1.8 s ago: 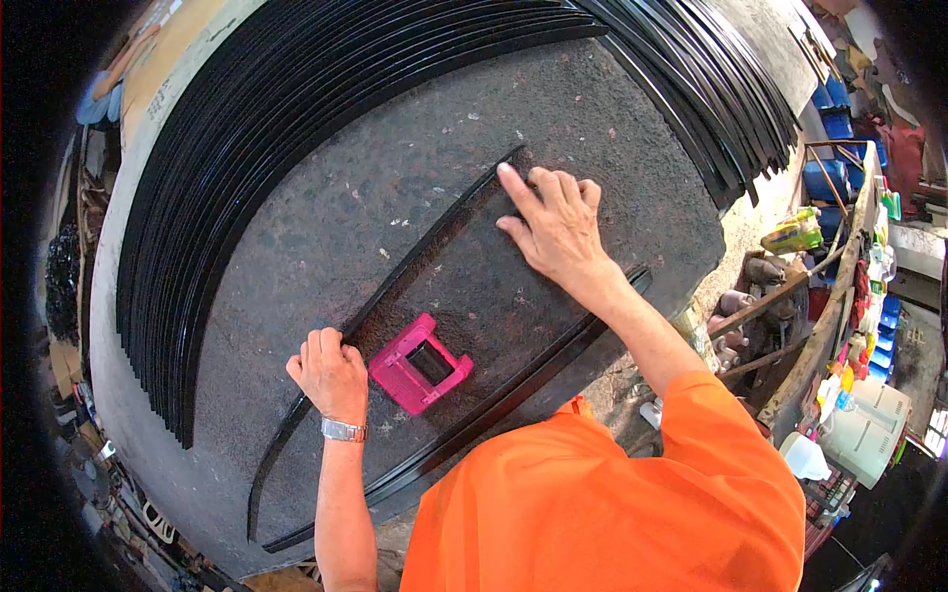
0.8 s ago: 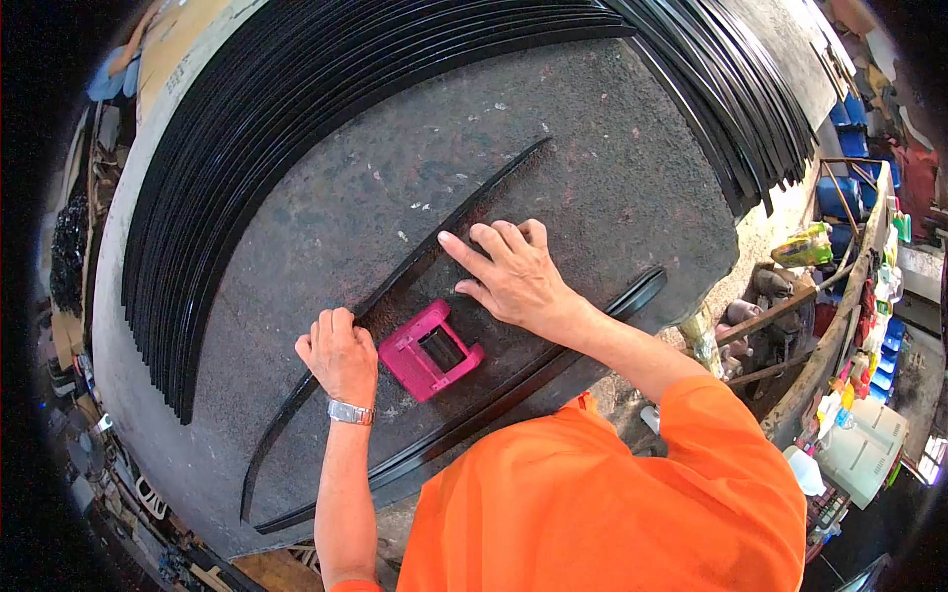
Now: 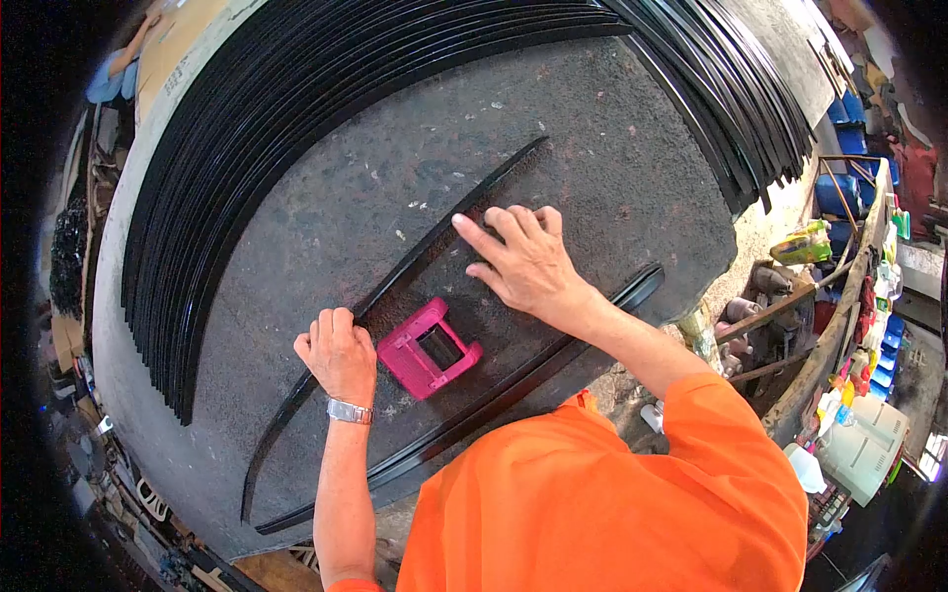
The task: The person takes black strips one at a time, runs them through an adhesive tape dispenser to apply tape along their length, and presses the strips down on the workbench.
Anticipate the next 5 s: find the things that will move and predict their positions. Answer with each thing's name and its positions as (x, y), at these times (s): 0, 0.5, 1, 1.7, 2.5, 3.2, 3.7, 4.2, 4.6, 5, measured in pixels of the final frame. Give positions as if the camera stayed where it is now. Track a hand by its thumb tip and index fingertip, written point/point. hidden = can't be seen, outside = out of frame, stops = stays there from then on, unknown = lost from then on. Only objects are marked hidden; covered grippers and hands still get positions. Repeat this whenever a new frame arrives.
long black strip: (391, 280) (393, 280) (391, 280) (394, 276) (394, 278) (395, 278) (379, 275) (378, 271) (377, 275) (305, 372)
left hand: (351, 325)/(350, 324) (352, 326)/(350, 325) (352, 325)/(351, 325) (350, 325)/(350, 323) (350, 327)/(350, 325) (351, 326)/(350, 325) (341, 325)/(336, 305) (342, 326)/(336, 311) (341, 322)/(338, 306) (342, 324)/(345, 315)
right hand: (477, 271)/(462, 222) (481, 266)/(467, 217) (484, 262)/(473, 210) (579, 175)/(593, 132) (522, 223)/(512, 182) (565, 204)/(564, 168) (555, 237)/(553, 205) (456, 269)/(438, 216) (554, 146)/(568, 97) (538, 216)/(511, 167)

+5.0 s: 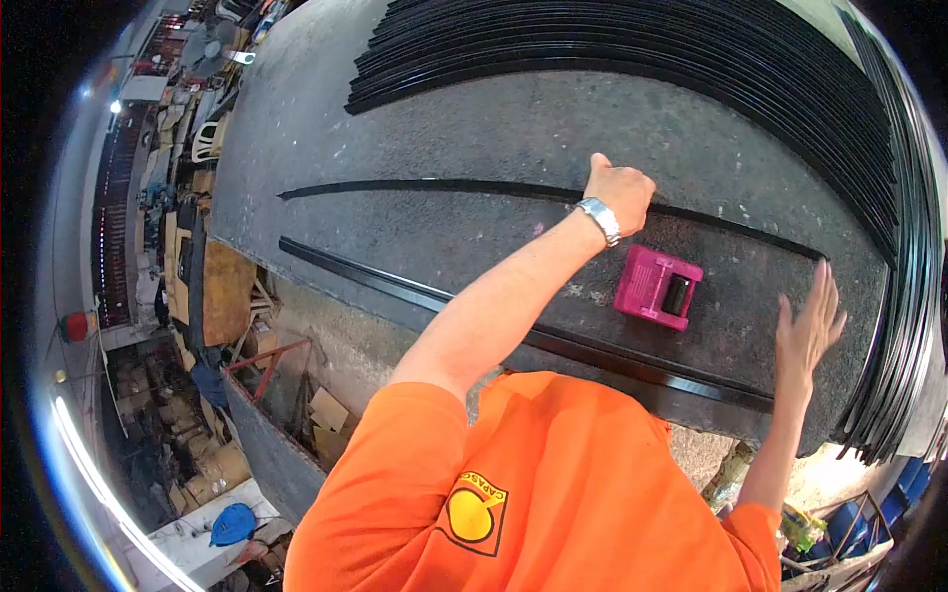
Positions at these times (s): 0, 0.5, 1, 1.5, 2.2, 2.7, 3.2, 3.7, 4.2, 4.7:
long black strip: (555, 194) (525, 192) (596, 196) (602, 199) (623, 196) (654, 214) (696, 240) (541, 186) (550, 168) (538, 158)
left hand: (630, 205)/(635, 203) (629, 202)/(631, 201) (402, 186)/(407, 177) (357, 192)/(361, 183) (331, 171)/(330, 164) unknown
right hand: (792, 300)/(818, 263) (782, 245)/(765, 206) (820, 264)/(815, 232) (810, 261)/(801, 224) (830, 254)/(826, 220) unknown

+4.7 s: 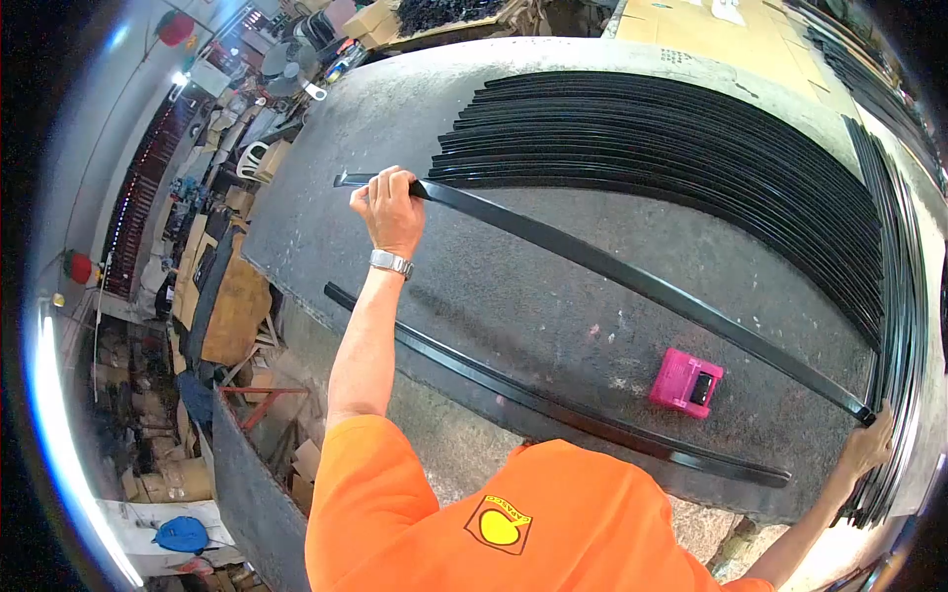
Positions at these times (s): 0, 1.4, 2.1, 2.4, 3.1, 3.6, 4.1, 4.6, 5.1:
long black strip: (615, 269) (711, 231) (722, 219) (752, 239) (734, 227) (736, 239) (659, 221) (659, 221) (627, 204)
left hand: (407, 190)/(411, 179) (497, 214)/(496, 202) (514, 192)/(516, 174) (532, 241)/(526, 221) (533, 254)/(533, 228) (550, 268)/(553, 240) (561, 281)/(559, 260) (483, 265)/(476, 241) (431, 207)/(430, 180)
right hand: (873, 417)/(888, 401) (852, 345)/(855, 328) (842, 332)/(853, 310) (830, 346)/(844, 342) (863, 348)/(872, 324) (863, 343)/(877, 323) (846, 347)/(862, 328) (802, 379)/(817, 362) (687, 273)/(715, 257)

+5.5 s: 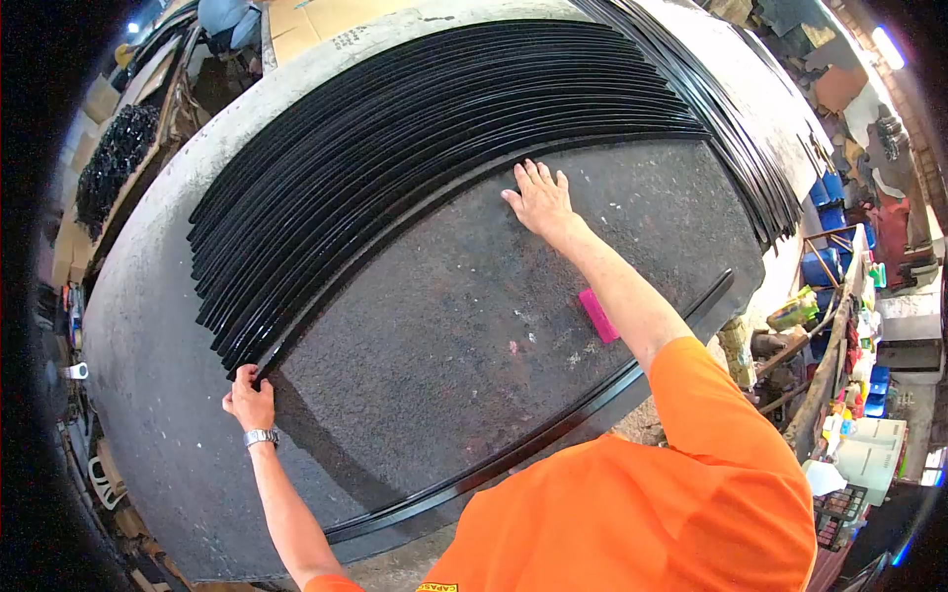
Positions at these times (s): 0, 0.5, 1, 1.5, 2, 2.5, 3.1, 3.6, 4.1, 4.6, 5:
long black strip: (407, 223) (393, 221) (384, 226) (379, 233) (427, 162) stops
left hand: (262, 383)/(252, 368) (254, 375)/(236, 360) (244, 384)/(227, 364) (234, 389)/(215, 362) (266, 425)/(247, 420) (331, 434)/(311, 436) (473, 409)/(440, 416) (569, 376)/(526, 382) (569, 376)/(528, 379) (572, 377)/(537, 378) (625, 339)/(616, 276)
right hand: (505, 194)/(521, 165) (506, 218)/(515, 185) (504, 280)/(506, 246) (497, 320)/(496, 286) (500, 349)/(501, 315) (512, 397)/(504, 376) (722, 290)/(729, 272) (740, 283)/(747, 265) (758, 276)/(756, 252) (746, 302)/(742, 285) (713, 315)/(712, 293)

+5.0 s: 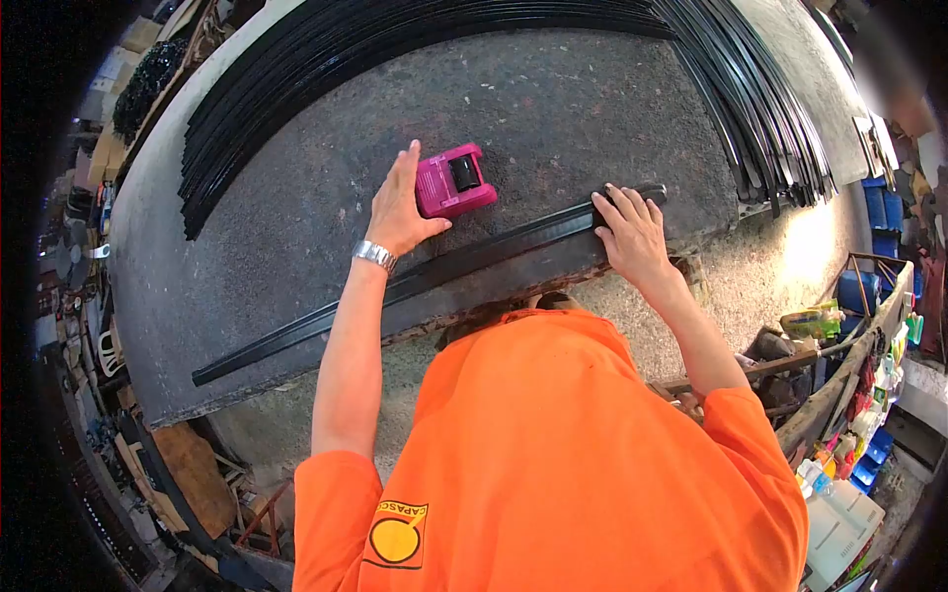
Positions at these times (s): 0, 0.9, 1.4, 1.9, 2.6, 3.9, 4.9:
long black strip: (427, 275) (427, 275) (427, 275) (427, 275) (433, 276) (408, 292) (424, 283)
left hand: (444, 222)/(413, 143) (362, 255)/(326, 218) (353, 298)/(332, 263) (340, 288)/(324, 255) (385, 303)/(379, 280) (316, 328)/(301, 311) (444, 244)/(418, 166)
right hand: (604, 230)/(599, 196) (654, 163)/(666, 119) unknown

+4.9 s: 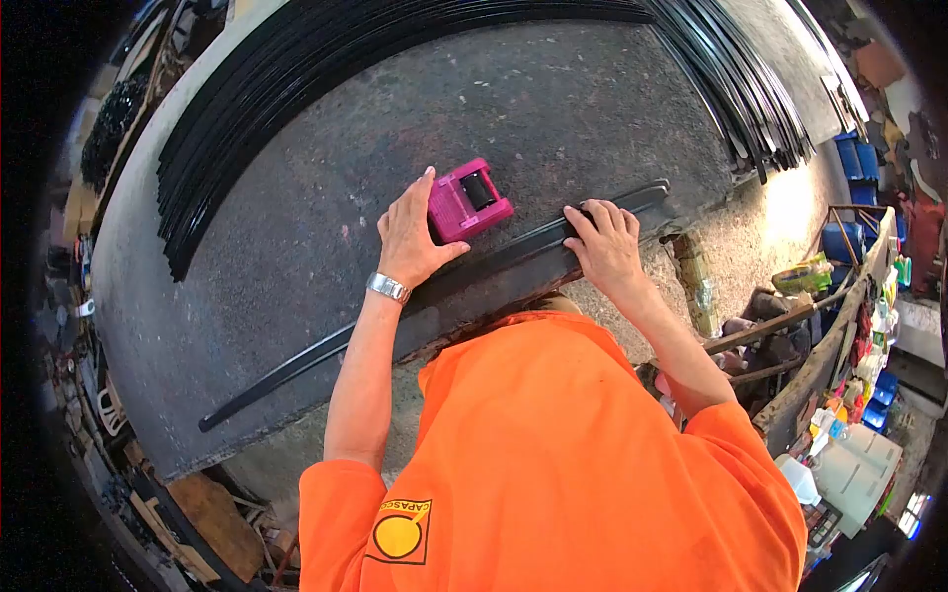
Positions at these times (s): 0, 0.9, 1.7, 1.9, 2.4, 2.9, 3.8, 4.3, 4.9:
long black strip: (430, 292) (457, 275) (444, 282) (455, 278) (446, 284) (373, 324) (447, 283) (437, 289) (438, 288)
left hand: (462, 249)/(428, 172) (462, 247)/(427, 165) (448, 304)/(441, 276) (449, 303)/(442, 277) (446, 304)/(436, 281) (437, 308)/(423, 289) (458, 299)/(431, 285) stops
right hand: (571, 242)/(571, 211) (573, 243)/(575, 212) (693, 188)/(704, 166) (672, 193)/(678, 174) (648, 200)/(654, 182) (549, 262)/(542, 231) (656, 212)/(653, 192) (613, 229)/(606, 207) (609, 231)/(603, 210)

